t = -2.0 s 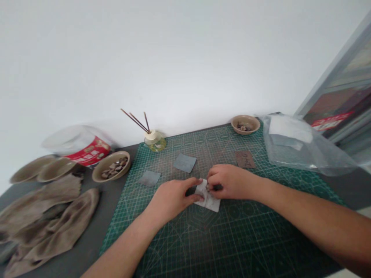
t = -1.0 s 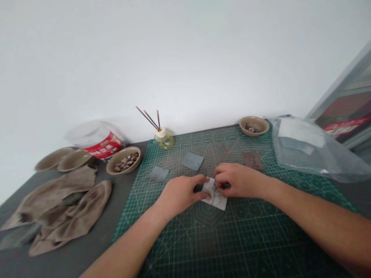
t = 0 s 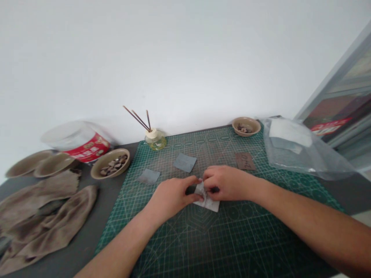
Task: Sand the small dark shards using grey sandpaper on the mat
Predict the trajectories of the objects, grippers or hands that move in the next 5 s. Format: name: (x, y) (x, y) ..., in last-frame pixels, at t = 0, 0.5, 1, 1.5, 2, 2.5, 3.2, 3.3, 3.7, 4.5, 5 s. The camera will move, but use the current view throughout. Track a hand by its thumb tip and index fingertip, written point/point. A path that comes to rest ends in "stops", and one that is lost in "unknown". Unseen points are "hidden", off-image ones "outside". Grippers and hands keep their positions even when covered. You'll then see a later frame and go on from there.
right hand: (213, 199)/(214, 198) (214, 196)/(216, 196) (211, 197)/(213, 198) (212, 198)/(214, 199) (211, 200)/(214, 200) (208, 193)/(211, 193) (213, 197)/(215, 197) (213, 196)/(215, 196) (216, 202)/(216, 204) (211, 195)/(215, 195) (211, 199)/(213, 198)

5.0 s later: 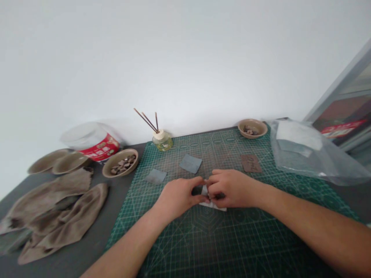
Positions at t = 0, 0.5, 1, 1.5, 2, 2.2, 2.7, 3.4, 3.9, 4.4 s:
brown sandpaper square with white back: (212, 201) (215, 200) (212, 195) (221, 183) (220, 155) (213, 159) (217, 161) hidden hidden hidden
blue-grey sandpaper square with white back: (191, 164) (191, 164) (191, 164) (191, 164) (191, 164) (191, 164) (191, 164) (187, 161) (187, 164) (201, 151)
small dark shard: (209, 197) (206, 186) (195, 173) (190, 168) (189, 166) (186, 165) (175, 158) hidden hidden hidden
left hand: (207, 200)/(204, 186) (204, 193)/(206, 181) (196, 177)/(193, 173) (192, 171)/(188, 168) (191, 170)/(186, 168) (189, 168)/(184, 166) (177, 160)/(174, 160) (178, 161)/(179, 160) (176, 162)/(178, 161) (179, 165)/(181, 164)
right hand: (216, 200)/(218, 199) (209, 191)/(212, 185) (211, 208)/(209, 182) (222, 191)/(216, 185) (225, 160)/(221, 158) (222, 174)/(218, 164) (227, 174)/(218, 164) (187, 173)/(186, 159) (186, 175)/(186, 163) (194, 162)/(202, 152)

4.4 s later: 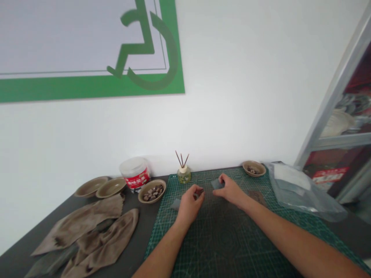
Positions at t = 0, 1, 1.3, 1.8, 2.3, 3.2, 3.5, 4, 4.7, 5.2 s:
blue-grey sandpaper square with white back: (217, 184) (219, 199) (216, 192) (215, 194) (214, 196) (214, 197) (214, 198) (213, 197) stops
left hand: (204, 193)/(204, 193) (214, 203)/(215, 199) (217, 203)/(215, 199) (215, 200)/(210, 197) (218, 203)/(212, 200) (218, 203)/(211, 199) (217, 204)/(211, 201) (216, 203)/(212, 200) (214, 202)/(212, 198) (212, 198)/(208, 194)
right hand: (214, 192)/(220, 184) (220, 198)/(221, 198) (218, 196)/(218, 196) (219, 199)/(215, 198) (217, 200)/(213, 198) (217, 201)/(213, 199) (217, 202)/(212, 200) (218, 201)/(213, 200) stops

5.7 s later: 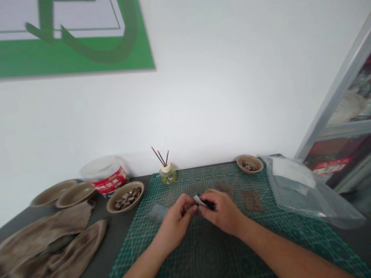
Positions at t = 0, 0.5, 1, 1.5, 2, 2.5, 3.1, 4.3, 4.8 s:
blue-grey sandpaper square with white back: (200, 202) (200, 204) (194, 204) (190, 206) (195, 203) stops
left hand: (196, 207)/(194, 210) (195, 209)/(191, 212) (192, 211)/(187, 215) (190, 209)/(186, 214) (192, 208)/(187, 212) (192, 209)/(187, 213) (193, 209)/(187, 213) (192, 209)/(190, 214) (192, 210)/(190, 214)
right hand: (202, 208)/(201, 209) (201, 210)/(198, 211) (203, 211)/(189, 200) (204, 212)/(188, 197) stops

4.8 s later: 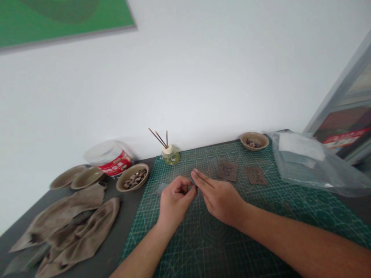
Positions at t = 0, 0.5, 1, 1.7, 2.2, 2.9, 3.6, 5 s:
blue-grey sandpaper square with white back: (194, 181) (202, 176) (199, 179) (201, 179) (207, 202) (208, 205) stops
small dark shard: (194, 185) (194, 181) (194, 181) (194, 180) (194, 181) (208, 200) (208, 202) (206, 196)
left hand: (194, 186)/(193, 190) (196, 185)/(191, 184) (196, 184)/(190, 188) (196, 185)/(191, 187) (195, 183)/(191, 186) (204, 209)/(203, 204) (204, 209)/(204, 198) (205, 212)/(205, 196)
right hand: (205, 191)/(191, 173) (208, 184)/(196, 170) (205, 188)/(194, 172) (206, 186)/(195, 174) (202, 191)/(199, 178) (211, 208)/(208, 202) (212, 207)/(209, 202) (211, 204)/(208, 200)

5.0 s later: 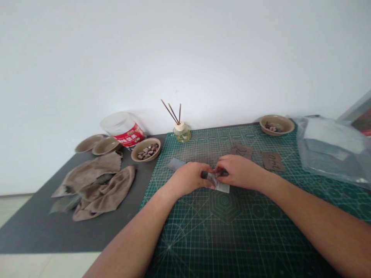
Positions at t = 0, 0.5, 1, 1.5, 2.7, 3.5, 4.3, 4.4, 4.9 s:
blue-grey sandpaper square with white back: (219, 183) (214, 182) (220, 182) (219, 182) (219, 179) (218, 168) (226, 164) (225, 163) (226, 159)
small dark shard: (216, 175) (218, 185) (219, 174) (217, 174) (203, 155) (204, 156) (206, 158) (209, 160) (211, 158)
left hand: (215, 188)/(215, 175) (215, 187)/(215, 176) (214, 186)/(215, 175) (213, 186)/(214, 175) (206, 158)/(201, 158) (206, 158)/(202, 158) (206, 161)/(203, 159) (207, 163)/(205, 161) (211, 163)/(212, 159)
right hand: (221, 182)/(218, 178) (223, 192)/(218, 188) (222, 183)/(219, 178) (222, 181)/(221, 175) (224, 189)/(222, 170) (221, 175)/(221, 171) (219, 168)/(225, 167) (219, 168)/(225, 166) (219, 164)/(218, 161)

